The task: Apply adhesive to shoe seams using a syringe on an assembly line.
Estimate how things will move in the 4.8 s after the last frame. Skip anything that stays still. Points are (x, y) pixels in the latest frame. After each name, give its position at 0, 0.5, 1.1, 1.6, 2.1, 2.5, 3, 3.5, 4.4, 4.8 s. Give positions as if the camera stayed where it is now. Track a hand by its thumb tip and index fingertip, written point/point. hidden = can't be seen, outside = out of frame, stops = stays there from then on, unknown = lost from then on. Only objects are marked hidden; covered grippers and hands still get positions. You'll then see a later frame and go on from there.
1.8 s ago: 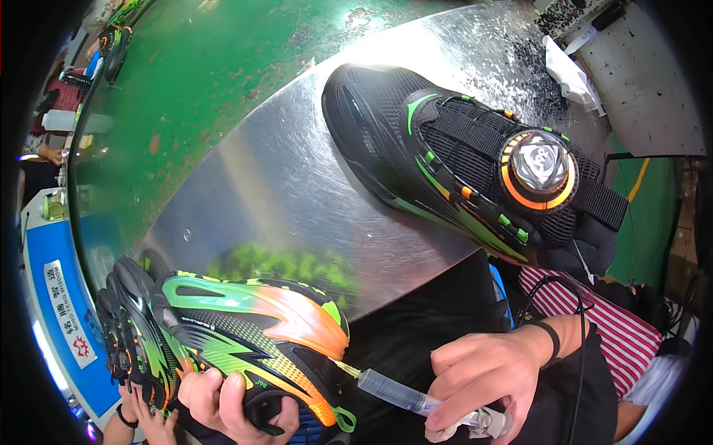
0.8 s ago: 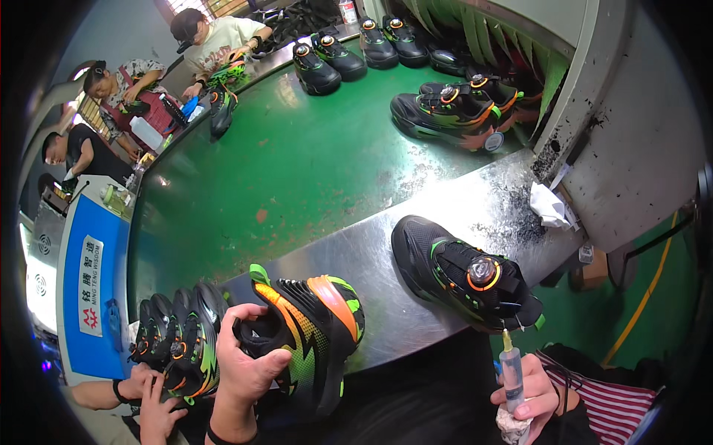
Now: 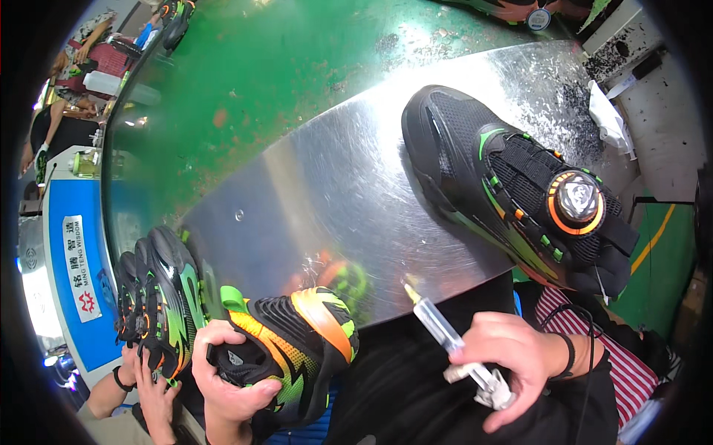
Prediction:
clear glue syringe with yellow tip: (452, 344) (407, 389) (395, 382) (399, 399) (392, 407) (396, 404) (628, 352) (617, 278) (607, 269) (592, 265)
black, green and orange sneaker: (287, 354) (291, 355) (290, 355) (289, 359) (293, 360) (292, 352) (163, 137) outside outside outside
black, green and orange sneaker: (518, 191) (518, 191) (518, 191) (518, 191) (518, 191) (518, 191) (518, 191) (518, 191) (423, 284) (356, 300)
left hand: (280, 381)/(231, 337) (290, 400)/(231, 352) (300, 413)/(246, 351) (287, 408)/(222, 350) (293, 404)/(233, 355) (297, 397)/(237, 349) (145, 186)/(91, 127) outside (476, 392)/(531, 393) (355, 360)/(268, 366)
right hand: (479, 428)/(452, 357) outside/(430, 408) outside/(414, 403) outside/(417, 428) outside/(409, 438) outside/(415, 436) (585, 411)/(622, 389) (605, 390)/(622, 308) (621, 336)/(600, 273) (605, 336)/(584, 275)

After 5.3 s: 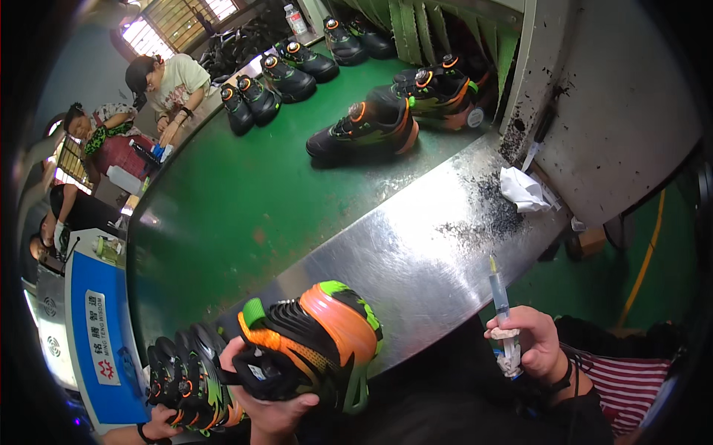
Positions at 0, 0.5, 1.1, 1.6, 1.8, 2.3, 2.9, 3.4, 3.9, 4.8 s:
clear glue syringe with yellow tip: (504, 319) (500, 317) (503, 284) (521, 256) (506, 264) (493, 282) (425, 376) (452, 352) (469, 316) (482, 314)
black, green and orange sneaker: (306, 347) (302, 313) (340, 170) (348, 142) stops
black, green and orange sneaker: (209, 373) (209, 373) (209, 373) (209, 373) (209, 373) (209, 373) (213, 373) (315, 332) (318, 324) (329, 362)
left hand: (318, 402)/(239, 330) (284, 340)/(249, 286) (315, 186)/(296, 141) (316, 183)/(304, 157) (313, 192)/(302, 164) (305, 386)/(287, 357) (230, 426)/(211, 414) (340, 405)/(323, 400) (323, 390)/(281, 319) (320, 427)/(321, 415)
right hand: (524, 360)/(502, 324) (522, 353)/(497, 320) (519, 312)/(500, 294) (529, 288)/(527, 274) (523, 295)/(524, 286) (507, 310)/(505, 302) (467, 439)/(418, 375) (469, 425)/(447, 359) (475, 388)/(467, 319) (478, 382)/(480, 311)

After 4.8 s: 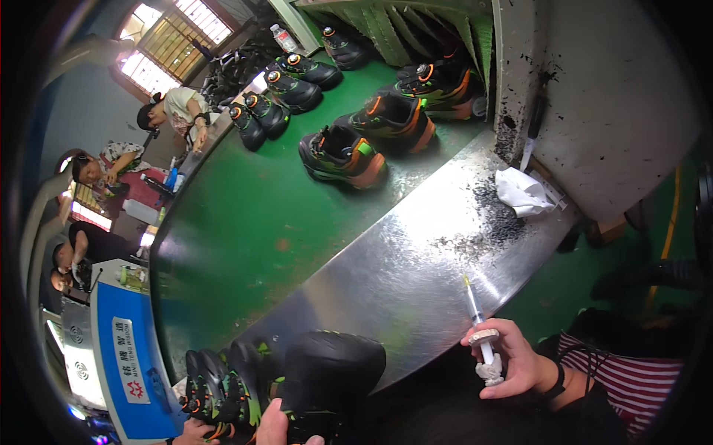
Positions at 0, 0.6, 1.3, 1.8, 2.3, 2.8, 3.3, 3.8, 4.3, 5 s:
clear glue syringe with yellow tip: (481, 330) (479, 325) (476, 332) (491, 321) (451, 364) (425, 355) (425, 369) (494, 317) (494, 328) (487, 326)
black, green and orange sneaker: (325, 384) (329, 378) (312, 369) (341, 386) (362, 376) (360, 374) (358, 375) (300, 351) (322, 339) (289, 357)
left hand: (321, 441)/(314, 432) (311, 438)/(329, 435) (320, 441)/(278, 405) (325, 434)/(307, 399) (341, 442)/(329, 413) outside/(330, 417) outside/(330, 419) (273, 384)/(259, 360) (292, 385)/(281, 336) (302, 395)/(247, 345)
right hand: (478, 399)/(477, 328) (479, 394)/(477, 324) (476, 395)/(472, 327) (493, 388)/(488, 313) (544, 400)/(461, 363) (510, 374)/(425, 358) (493, 411)/(420, 362) (548, 386)/(504, 316) (533, 393)/(497, 317) (509, 389)/(487, 319)

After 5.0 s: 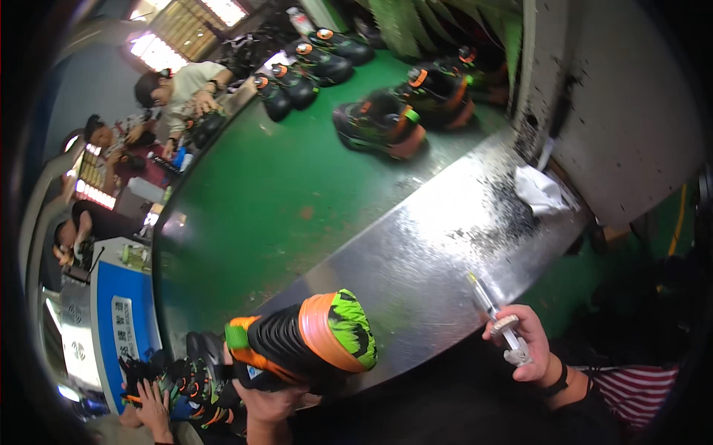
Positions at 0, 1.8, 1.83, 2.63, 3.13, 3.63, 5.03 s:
clear glue syringe with yellow tip: (499, 320) (449, 364) (448, 364) (457, 375) (425, 383) (417, 386) (541, 292)
black, green and orange sneaker: (301, 343) (350, 371) (351, 371) (348, 358) (343, 334) (345, 328) (404, 244)
left hand: (311, 383)/(255, 328) (354, 405)/(341, 391) (354, 405)/(342, 391) (334, 381)/(311, 360) (334, 362)/(307, 306) (345, 355)/(314, 299) (257, 395)/(226, 362)
right hand: (517, 384)/(499, 314) (539, 367)/(452, 368) (538, 366)/(451, 369) (534, 414)/(457, 379) (452, 440)/(429, 398) (439, 438)/(424, 404) (539, 352)/(546, 272)

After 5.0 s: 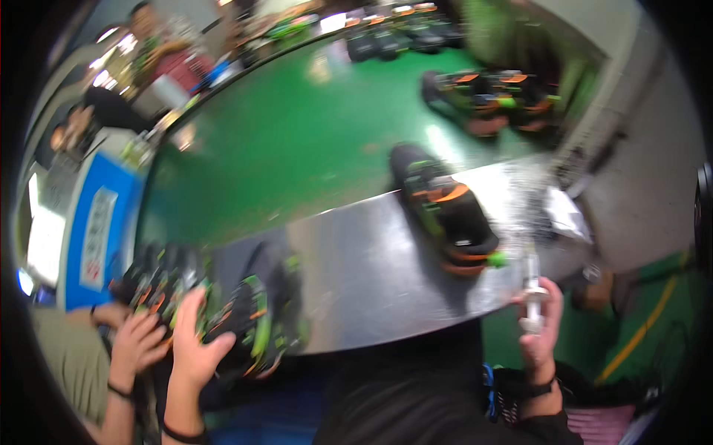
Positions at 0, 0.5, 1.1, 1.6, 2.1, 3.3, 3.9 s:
clear glue syringe with yellow tip: (533, 291) (509, 313) (509, 302) stops
black, green and orange sneaker: (258, 311) (264, 317) (276, 338) (271, 326) (275, 333) (293, 324) (288, 334)
left hand: (223, 339)/(200, 294) (249, 368)/(239, 333) (261, 394)/(243, 392) (265, 405)/(217, 359) (260, 397)/(216, 351) (257, 399)/(266, 385) (268, 397)/(278, 390)
right hand: (526, 343)/(537, 279) (486, 350)/(511, 289) (499, 347)/(512, 288) stops

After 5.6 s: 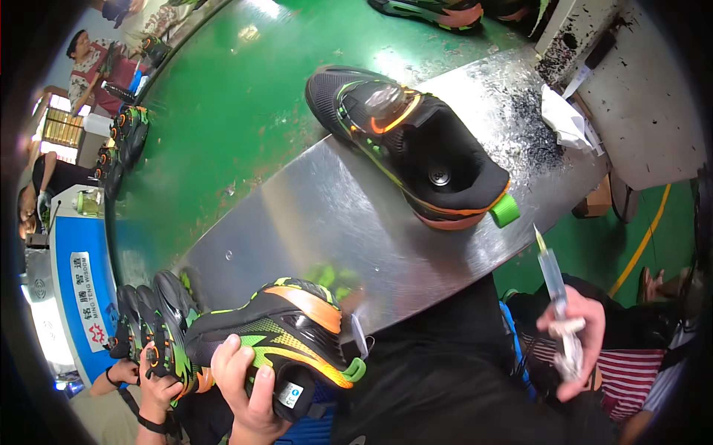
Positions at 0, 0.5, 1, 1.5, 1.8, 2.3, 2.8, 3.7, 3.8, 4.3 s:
clear glue syringe with yellow tip: (558, 306) (430, 391) (418, 384) (420, 386) (413, 374) (372, 370) (373, 376) (422, 372) (409, 390) (370, 385)
black, green and orange sneaker: (273, 339) (287, 354) (290, 358) (286, 353) (277, 342) (263, 319) (258, 317) (292, 369) stops
left hand: (301, 383)/(264, 365) (305, 407)/(294, 394) (299, 409)/(300, 402) (292, 401)/(273, 387) (281, 386)/(249, 348) (261, 364)/(214, 289) (257, 365)/(212, 286) (290, 415)/(233, 362) (291, 415)/(236, 363) (294, 413)/(242, 362)
right hand: (541, 394)/(559, 299) outside/(442, 406) (521, 442)/(425, 398) (521, 436)/(423, 395) (511, 429)/(418, 386) (428, 439)/(379, 393) (430, 443)/(389, 403) (488, 438)/(427, 388) outside/(418, 404) outside/(373, 400)

